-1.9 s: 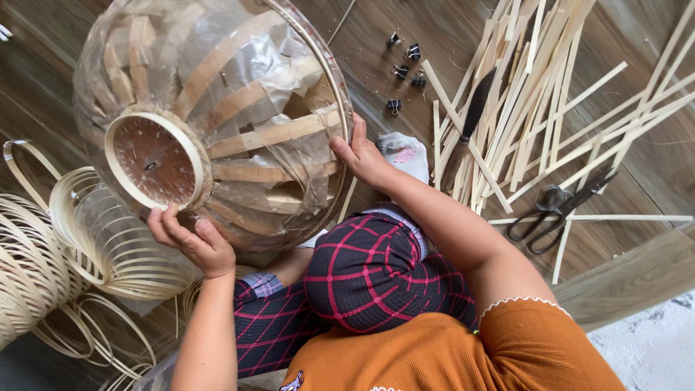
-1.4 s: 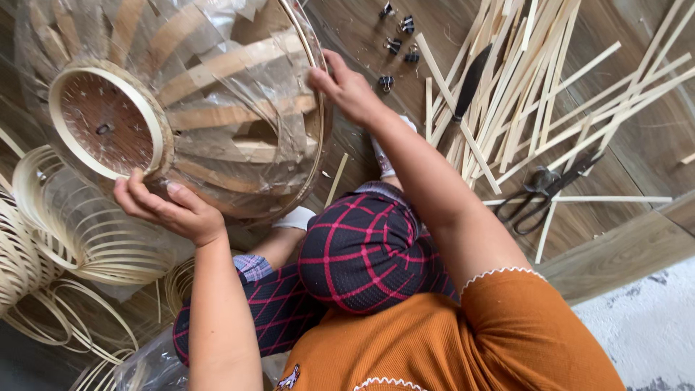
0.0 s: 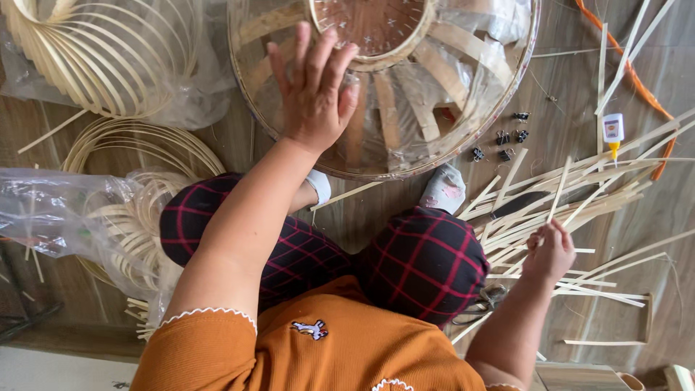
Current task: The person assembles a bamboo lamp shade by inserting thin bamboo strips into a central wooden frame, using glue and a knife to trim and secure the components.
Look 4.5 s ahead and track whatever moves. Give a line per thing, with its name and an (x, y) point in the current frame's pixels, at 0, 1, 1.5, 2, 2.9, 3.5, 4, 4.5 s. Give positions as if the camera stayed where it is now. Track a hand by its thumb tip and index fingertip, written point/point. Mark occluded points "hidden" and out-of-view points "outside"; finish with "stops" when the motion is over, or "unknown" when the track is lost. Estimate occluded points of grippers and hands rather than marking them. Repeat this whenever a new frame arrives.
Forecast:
round wooden lamp shade frame: (382, 60) (374, 35) stops
short flat bamboo strip: (558, 195) (380, 42) (373, 9) outside outside outside outside outside
left hand: (352, 81)/(349, 46) (346, 73)/(346, 37) (347, 71)/(347, 35) (350, 75)/(351, 34) (354, 74)/(353, 34) (360, 76)/(356, 30) (357, 71)/(352, 29) (355, 67)/(357, 24)
right hand: (550, 226)/(552, 219) (395, 113)/(397, 96) (387, 66)/(390, 56) outside outside outside outside (396, 69)/(415, 77)

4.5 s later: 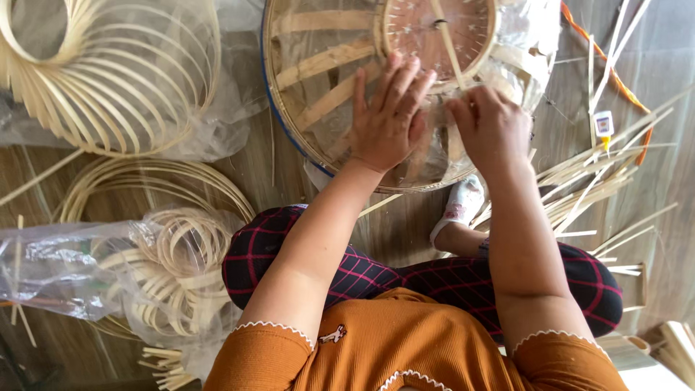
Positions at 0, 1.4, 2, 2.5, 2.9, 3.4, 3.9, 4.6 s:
short flat bamboo strip: (447, 43) (443, 57) (464, 66) (463, 43) (452, 41) (441, 34) (443, 42) (441, 35)
left hand: (422, 104)/(429, 69) (422, 105)/(429, 72) (424, 106)/(430, 67) (425, 99)/(423, 62) (434, 97)/(422, 71) (395, 50)/(367, 11) (386, 52)/(387, 14) (389, 52)/(382, 12)
right hand: (455, 103)/(470, 109) (454, 91)/(460, 116) (477, 93)/(485, 111) (445, 86)/(443, 75) (436, 82)/(436, 79) (427, 74)/(425, 83) (430, 80)/(412, 82) (423, 74)/(421, 73)

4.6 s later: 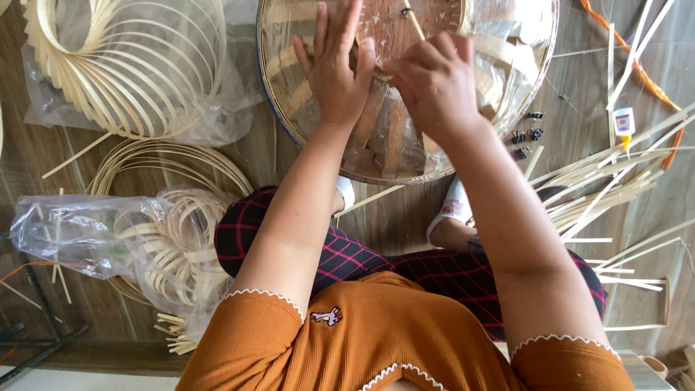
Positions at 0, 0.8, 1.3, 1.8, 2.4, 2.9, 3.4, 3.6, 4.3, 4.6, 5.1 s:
round wooden lamp shade frame: (407, 60) (407, 60) (407, 60) (408, 57) (427, 83) (406, 94) (427, 80) (428, 60) (448, 58) (440, 64) (440, 64)
short flat bamboo strip: (415, 24) (419, 20) (496, 53) stops
long flat bamboo strip: hidden hidden hidden hidden hidden hidden hidden hidden (526, 168) (582, 185) (607, 211)
left hand: (367, 42)/(356, 0) (366, 37)/(358, 1) (389, 42)/outside (374, 90)/(346, 54) (370, 48)/(370, 10) (373, 49)/(362, 30) (387, 78)/(378, 36) (375, 85)/(365, 39) (370, 95)/(360, 48) (383, 84)/(365, 42) (580, 192)/(585, 194)
right hand: (396, 64)/(395, 63) (405, 65)/(400, 61) (454, 40)/(463, 14) (506, 24)/outside (491, 134)/(521, 109) (603, 246)/(611, 234) (493, 205)/(501, 203) (510, 206)/(511, 205) (527, 173)/(531, 172) (578, 190)/(599, 175) (540, 157)/(543, 150)

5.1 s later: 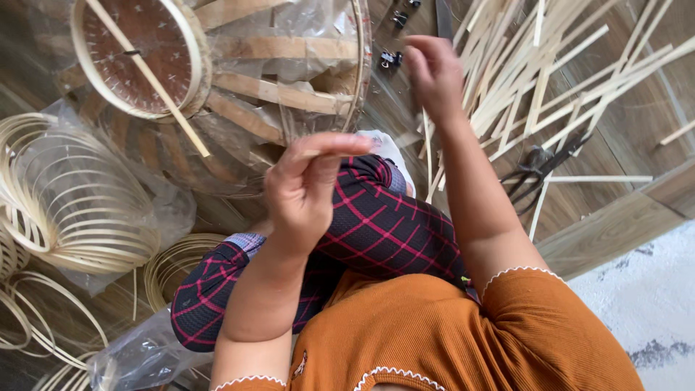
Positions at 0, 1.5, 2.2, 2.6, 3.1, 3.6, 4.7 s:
dark-bladed knife: (443, 22) (416, 201) (415, 198) (419, 200) (422, 189) (423, 192) (506, 218)
long flat bamboo strip: (391, 142) (397, 130) (400, 118) (406, 125) (406, 114) (369, 124) (333, 112)
thin bamboo sliver: hidden hidden hidden hidden hidden (385, 137) (632, 167)
left hand: (342, 151)/(353, 145) (400, 127)/(403, 113) (404, 124)/(405, 112) (409, 126)/(408, 109) (388, 125)/(388, 99) (348, 107)/(347, 108) (341, 101)/(349, 86)
right hand: (411, 53)/(410, 41) (418, 190)/(407, 125) (419, 178)/(412, 122) (426, 169)/(419, 123) (419, 158)/(425, 106) (403, 137)/(409, 100) (522, 178)/(515, 186)

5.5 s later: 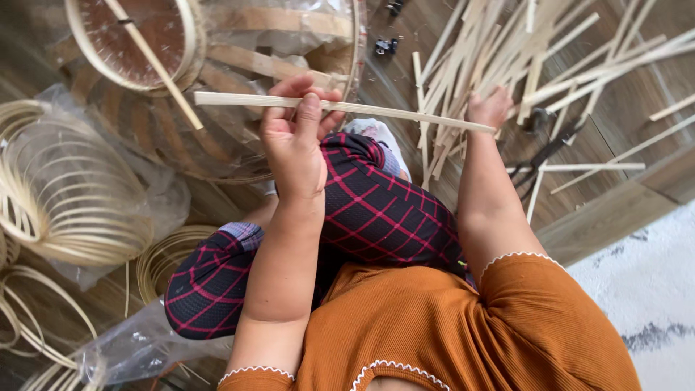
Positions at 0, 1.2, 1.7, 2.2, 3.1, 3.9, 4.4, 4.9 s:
long flat bamboo strip: (342, 108) (350, 129) (380, 92) (390, 117) (376, 121) (374, 135) (372, 136) (398, 93)
small bunch of bamboo strips: (502, 67) (484, 60) (439, 72) (462, 77) (408, 64) (394, 124) (388, 114) (409, 90)
left hand: (311, 96)/(307, 80) (344, 110)/(347, 97) (378, 90)/(378, 63) (368, 91)/(359, 63) (354, 94)/(360, 73) (354, 90)/(353, 85) (356, 87)/(352, 83) (403, 87)/(375, 65)
right hand: (473, 93)/(497, 85) (495, 115)/(494, 116) (467, 139)/(466, 134) (487, 129)/(485, 129) (435, 146)/(433, 137) (429, 130)/(421, 116) (402, 136)/(398, 129) (423, 122)/(420, 121)

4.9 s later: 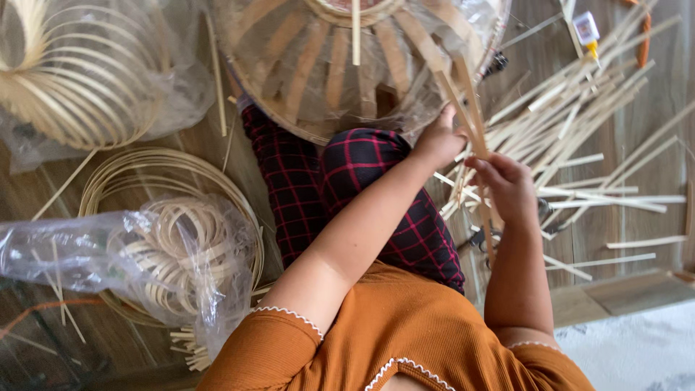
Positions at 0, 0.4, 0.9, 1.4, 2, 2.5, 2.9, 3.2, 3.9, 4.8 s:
round wooden lamp shade frame: (358, 50) (358, 50) outside (347, 18) (347, 20) (348, 22) (348, 27) (347, 30) stops
long flat bamboo strip: (467, 128) (499, 115) (419, 85) (391, 80) (392, 75) (422, 96) (417, 86) (415, 102) (421, 100) (420, 139)
small bunch of bamboo strips: (478, 130) (512, 107) (424, 84) (400, 88) (405, 84) (429, 68) (422, 84) (420, 93) (424, 88) (435, 81)
left hand: (467, 127)/(452, 98) (275, 90)/(268, 72) (283, 106)/(248, 94) (363, 105)/(378, 89) (389, 119)/(391, 70) (383, 109)/(384, 65) stops
right hand: (477, 161)/(471, 160) (501, 157)/(502, 153) (443, 135)/(448, 119) (425, 129)/(429, 111) (427, 122)/(432, 100) (468, 115)/(472, 93) (455, 132)/(448, 124) (444, 146)/(438, 137) (451, 136)/(445, 128) (462, 106)/(460, 89)

